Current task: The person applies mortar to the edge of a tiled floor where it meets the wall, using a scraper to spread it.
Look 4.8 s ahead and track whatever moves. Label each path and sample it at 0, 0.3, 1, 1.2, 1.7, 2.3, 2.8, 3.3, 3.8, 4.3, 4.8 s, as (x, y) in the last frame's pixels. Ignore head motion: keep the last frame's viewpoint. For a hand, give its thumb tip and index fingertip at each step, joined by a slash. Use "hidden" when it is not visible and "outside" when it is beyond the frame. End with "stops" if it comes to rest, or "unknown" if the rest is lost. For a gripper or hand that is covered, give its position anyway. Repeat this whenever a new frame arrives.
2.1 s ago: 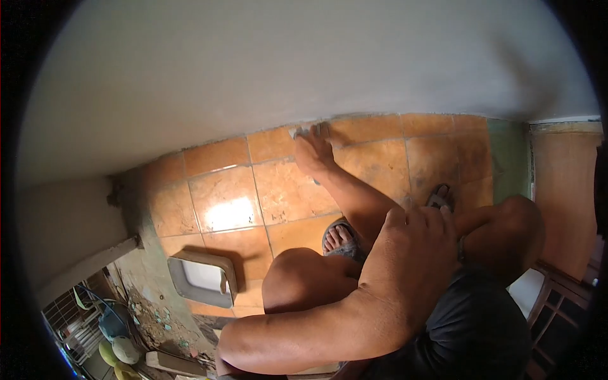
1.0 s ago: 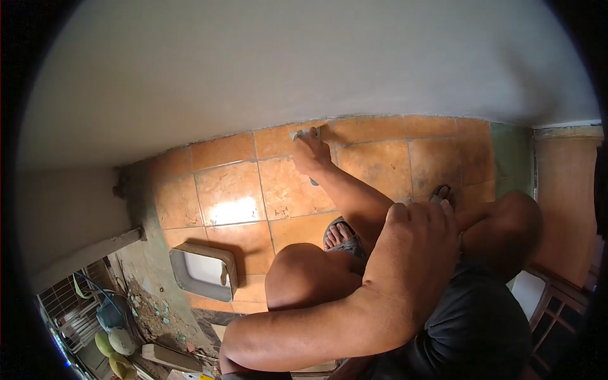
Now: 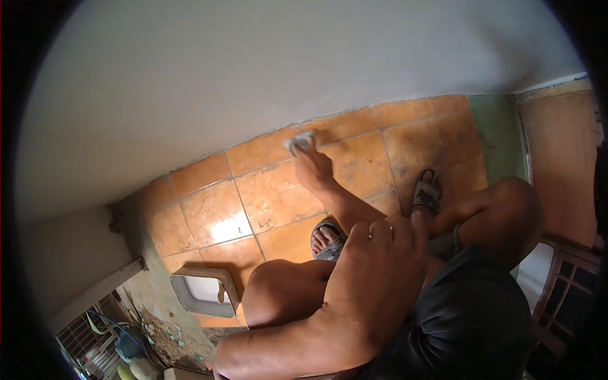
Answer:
metal scraper with gray handle: (300, 145) (330, 130) (338, 129) (329, 145) (286, 162) (282, 152) (275, 149) (270, 145) (267, 145) (259, 151) (251, 151)
left hand: (411, 260)/(406, 224) (416, 258)/(426, 215) (428, 254)/(437, 214) (428, 246)/(435, 207) (435, 224)/(426, 200) (460, 164)/(441, 132) (363, 202)/(358, 170) (338, 212)/(334, 193) (322, 221)/(315, 181) (327, 214)/(319, 186) (318, 216)/(309, 185)
right hand: (300, 158)/(296, 146) (329, 142)/(327, 130) (335, 144)/(335, 132) (328, 158)/(326, 146) (289, 181)/(287, 163) (283, 167)/(277, 151) (276, 164)/(275, 148) (267, 160)/(271, 152) (265, 156)/(268, 145) (258, 163)/(261, 152) (254, 157)/(254, 152)

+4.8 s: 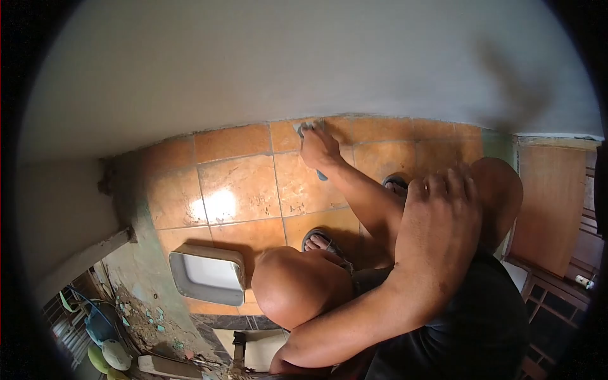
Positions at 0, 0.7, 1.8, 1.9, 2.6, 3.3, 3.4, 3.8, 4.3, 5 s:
metal scraper with gray handle: (305, 130) (289, 128) (284, 130) (282, 128) (306, 147) (325, 129) (324, 132) (324, 134) (291, 154) (252, 138)
left hand: (456, 203)/(453, 179) (450, 207)/(446, 182) (446, 209)/(446, 177) (447, 206)/(446, 173) (442, 198)/(438, 170) (448, 206)/(446, 170) (452, 208)/(450, 175) (452, 212)/(450, 179) (447, 206)/(445, 186) (439, 197)/(428, 177)
right hand: (308, 137)/(307, 132) (291, 144)/(289, 139) (283, 145)/(282, 140) (281, 142)/(281, 139) (305, 163)/(306, 143) (322, 140)/(325, 128) (322, 142)/(325, 130) (322, 145)/(323, 132) (294, 171)/(293, 151) (254, 155)/(253, 138)

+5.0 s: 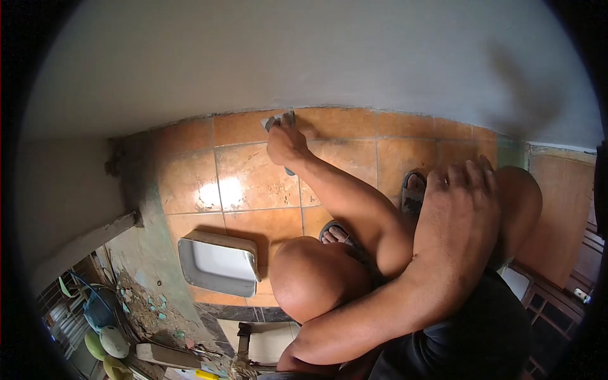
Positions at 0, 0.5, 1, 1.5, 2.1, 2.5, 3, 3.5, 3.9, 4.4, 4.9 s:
metal scraper with gray handle: (276, 123) (275, 124) (275, 122) (277, 121) (288, 173) (329, 152) (341, 132) (434, 138) (429, 120) (419, 123) (415, 122)
left hand: (478, 194)/(469, 173) (471, 198)/(464, 169) (464, 199)/(458, 165) (467, 194)/(458, 164) (463, 191)/(455, 153) (473, 212)/(476, 176) (484, 222)/(487, 188) (446, 238)/(460, 189) (350, 245)/(356, 193) (369, 235)/(364, 187) (336, 238)/(341, 178)
right hand: (278, 141)/(277, 123) (277, 135)/(278, 122) (274, 138)/(276, 121) (276, 140)/(278, 125) (292, 194)/(287, 175) (327, 173)/(322, 169) (340, 144)/(344, 135) (433, 148)/(429, 139) (428, 125)/(424, 115) (420, 129)/(416, 118) (415, 128)/(413, 116)

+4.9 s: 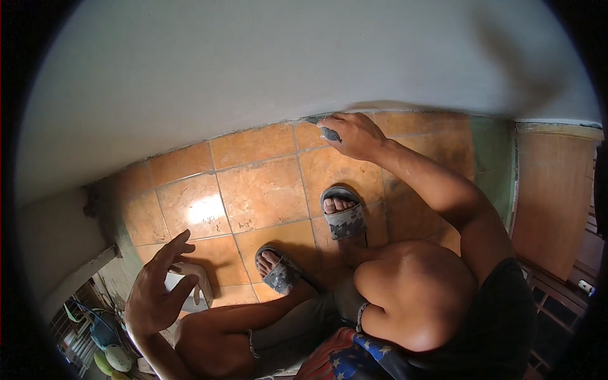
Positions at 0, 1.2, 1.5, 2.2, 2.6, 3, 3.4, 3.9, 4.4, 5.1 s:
metal scraper with gray handle: (326, 130) (316, 135) (310, 141) (294, 133) (293, 145) (283, 146) (278, 135) (272, 148) (262, 142) (258, 152)
left hand: (194, 284)/(186, 233) (191, 282)/(186, 233) (191, 281)/(186, 233) (189, 282)/(184, 235) (186, 283)/(177, 237) (182, 291)/(170, 242) (181, 296)/(167, 250) (181, 302)/(166, 256) stops
right hand: (326, 138)/(322, 124) (317, 141)/(311, 128) (311, 147)/(303, 133) (300, 142)/(294, 132) (296, 147)/(289, 138) (286, 153)/(275, 139) (283, 144)/(274, 133) (273, 153)/(264, 141) (265, 151)/(260, 137) (259, 156)/(254, 143)

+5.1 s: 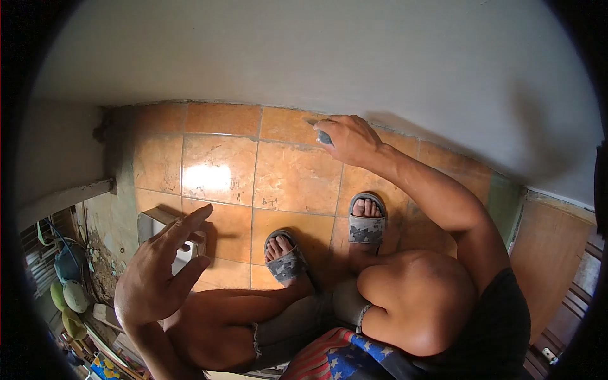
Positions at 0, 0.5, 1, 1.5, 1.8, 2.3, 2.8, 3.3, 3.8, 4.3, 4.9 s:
metal scraper with gray handle: (322, 135) (319, 127) (320, 128) (310, 127) (307, 130) (312, 125) (326, 150) (340, 161) (355, 168) (357, 163) (343, 135)
left hand: (203, 267)/(204, 206) (204, 266)/(208, 209) (202, 266)/(205, 209) (206, 268)/(209, 208) (201, 265)/(206, 207) (244, 297)/(258, 244) (291, 317)/(291, 303) (216, 288)/(232, 269) (232, 268)/(251, 240) (238, 261)/(258, 231) (232, 274)/(246, 235)
right hand: (322, 139)/(320, 126) (322, 133)/(319, 124) (321, 135)/(317, 123) (313, 135)/(310, 123) (311, 136)/(307, 125) (309, 135)/(305, 120) (323, 156)/(321, 141) (335, 166)/(332, 151) (348, 170)/(349, 157) (349, 167)/(349, 153) (340, 139)/(339, 126)

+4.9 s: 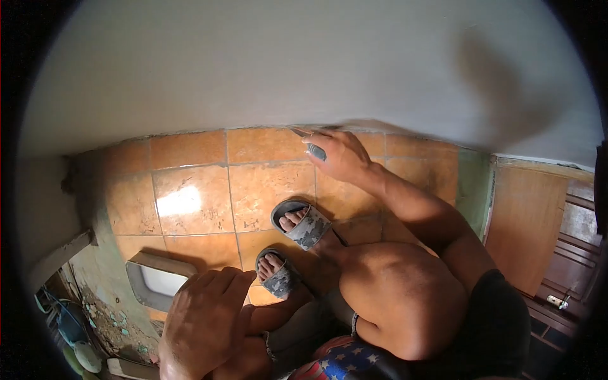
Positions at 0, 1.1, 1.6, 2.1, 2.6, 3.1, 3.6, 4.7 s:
metal scraper with gray handle: (313, 148) (277, 141) (277, 160) (274, 151) (269, 163) (254, 156) (247, 147) (220, 137)
left hand: (247, 314)/(249, 275) (242, 325)/(239, 287) (237, 323)/(235, 286) (233, 323)/(231, 286) (233, 318)/(232, 282) (236, 320)/(231, 285) (235, 322)/(231, 286) (232, 326)/(230, 293)
right hand: (311, 153)/(308, 140) (280, 149)/(273, 139) (277, 163)/(268, 151) (277, 161)/(271, 148) (273, 169)/(265, 158) (258, 165)/(250, 152) (254, 157)/(246, 145) (220, 142)/(221, 134)

